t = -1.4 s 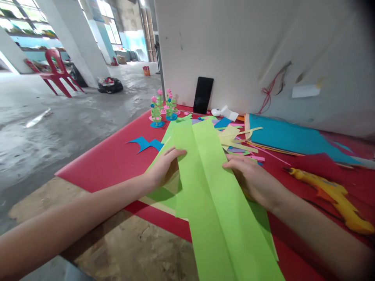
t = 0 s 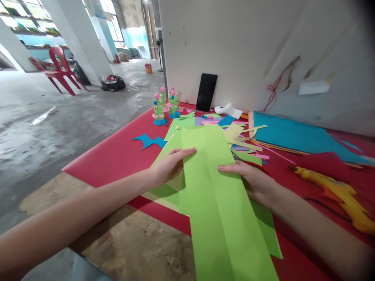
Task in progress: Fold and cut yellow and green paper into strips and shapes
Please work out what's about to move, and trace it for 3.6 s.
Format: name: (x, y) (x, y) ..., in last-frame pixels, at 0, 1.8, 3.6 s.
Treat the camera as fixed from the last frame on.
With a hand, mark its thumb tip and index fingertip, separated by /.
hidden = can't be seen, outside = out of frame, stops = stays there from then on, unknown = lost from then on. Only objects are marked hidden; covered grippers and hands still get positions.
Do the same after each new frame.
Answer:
long green paper strip (creased, then torn narrower): (218, 199) (211, 199) (242, 107)
right hand: (216, 169)/(210, 163) (228, 150)/(230, 157) (319, 111)/(292, 120)

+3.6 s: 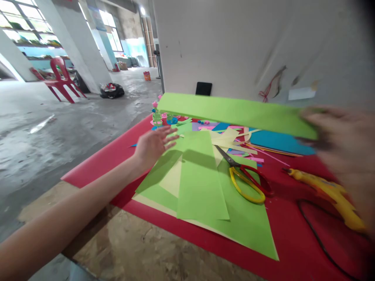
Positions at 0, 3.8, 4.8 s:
long green paper strip (creased, then torn narrower): (234, 114) (182, 150) (181, 152)
scissors with red and yellow handles: (243, 175) (265, 195) (257, 198)
left hand: (166, 131)/(173, 128) (173, 148)/(175, 144) (178, 155)/(182, 150)
right hand: (302, 117)/(280, 126) (252, 198)/(255, 224) (245, 203)/(238, 220)

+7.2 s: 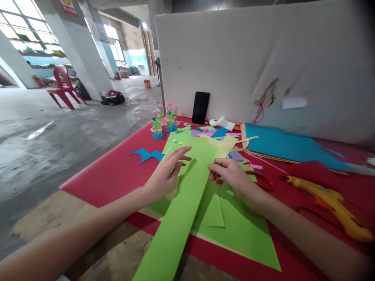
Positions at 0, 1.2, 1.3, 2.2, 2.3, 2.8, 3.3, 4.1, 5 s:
long green paper strip (creased, then torn narrower): (185, 203) (184, 214) (183, 214) (208, 205) (210, 206) (206, 210) (208, 217) (215, 204) (215, 214)
left hand: (182, 162)/(194, 150) (196, 176)/(196, 169) (195, 176)/(195, 170) (185, 161)/(182, 162) (189, 165)/(184, 164) (188, 163)/(186, 157) (202, 198)/(213, 176) outside (193, 175)/(193, 175)
right hand: (207, 166)/(211, 175) (210, 177)/(197, 159) (207, 179)/(195, 161) (215, 160)/(218, 160) (213, 163)/(215, 160) (207, 169)/(207, 164) (209, 169)/(209, 165) (214, 161)/(213, 155) (207, 166)/(219, 179)

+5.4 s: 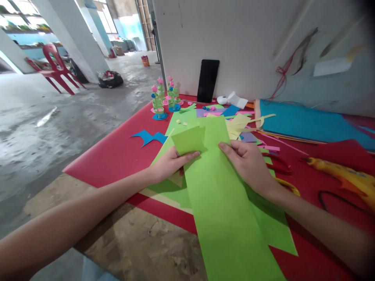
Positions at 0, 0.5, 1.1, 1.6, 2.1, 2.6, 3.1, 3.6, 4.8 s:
long green paper strip (creased, then torn narrower): (223, 199) (221, 197) (214, 198) (211, 195) (214, 192) (217, 193) (227, 192) (220, 187) (218, 181)
left hand: (199, 154)/(201, 153) (200, 153)/(204, 149) (199, 152)/(202, 156) (205, 165)/(192, 180) (203, 155)/(195, 180) (204, 159)/(187, 172) (199, 151)/(189, 172) (209, 165)/(196, 178) (198, 153)/(184, 168)
right hand: (219, 145)/(235, 162) (220, 147)/(238, 164) (223, 146)/(238, 164) (227, 150)/(235, 164) (230, 150)/(239, 166) (229, 153)/(237, 168) (240, 145)/(239, 160) (234, 149)/(231, 156) (229, 154)/(232, 165)

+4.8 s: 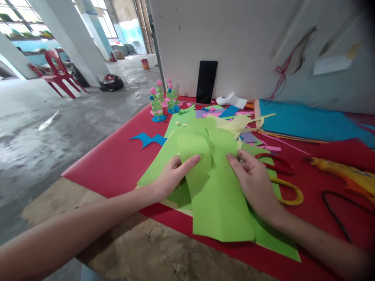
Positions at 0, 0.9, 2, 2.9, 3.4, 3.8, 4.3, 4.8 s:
long green paper strip (creased, then torn narrower): (218, 183) (228, 174) (237, 154) (232, 149) (231, 134) (230, 139) (293, 140) (350, 126)
narrow green paper strip: hidden hidden (197, 154) (201, 174) (208, 191) (213, 197) (243, 168) (249, 169)
left hand: (197, 155)/(183, 170) (202, 161)/(185, 180) (195, 156)/(182, 181) (207, 182)/(206, 190) (202, 228)/(215, 235) outside/(225, 257) (212, 204)/(233, 197) (210, 179)/(218, 179)
right hand: (229, 155)/(232, 167) (238, 150)/(239, 160) (246, 146)/(241, 153) (224, 152)/(214, 170) (244, 135)/(239, 143) (220, 168)/(222, 170) (279, 125)/(265, 116) (324, 103)/(328, 97)

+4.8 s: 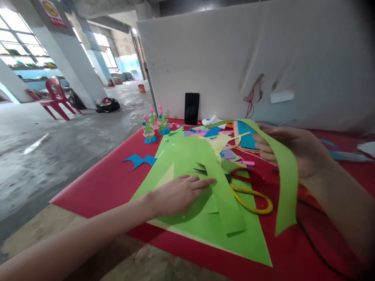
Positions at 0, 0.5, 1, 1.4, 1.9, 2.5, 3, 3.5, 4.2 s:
long green paper strip (creased, then torn narrower): (275, 148) (265, 159) (193, 178) (185, 166) (221, 165) (220, 147) (194, 169) (187, 174) (183, 176)
narrow green paper strip: (218, 183) (195, 190) stops
left hand: (194, 195)/(202, 195) (172, 173)/(184, 179) (206, 143)/(216, 138) (210, 149)/(216, 155) (227, 177)/(239, 157) (229, 159)/(230, 156) (232, 155)/(232, 159) stops
right hand: (261, 133)/(258, 130) (251, 135)/(238, 129) (210, 175)/(203, 171) (233, 148)/(233, 140) (235, 156)/(228, 156) (234, 158)/(234, 157) (234, 161)/(232, 156) (232, 160)/(231, 156) (231, 159)/(232, 157)

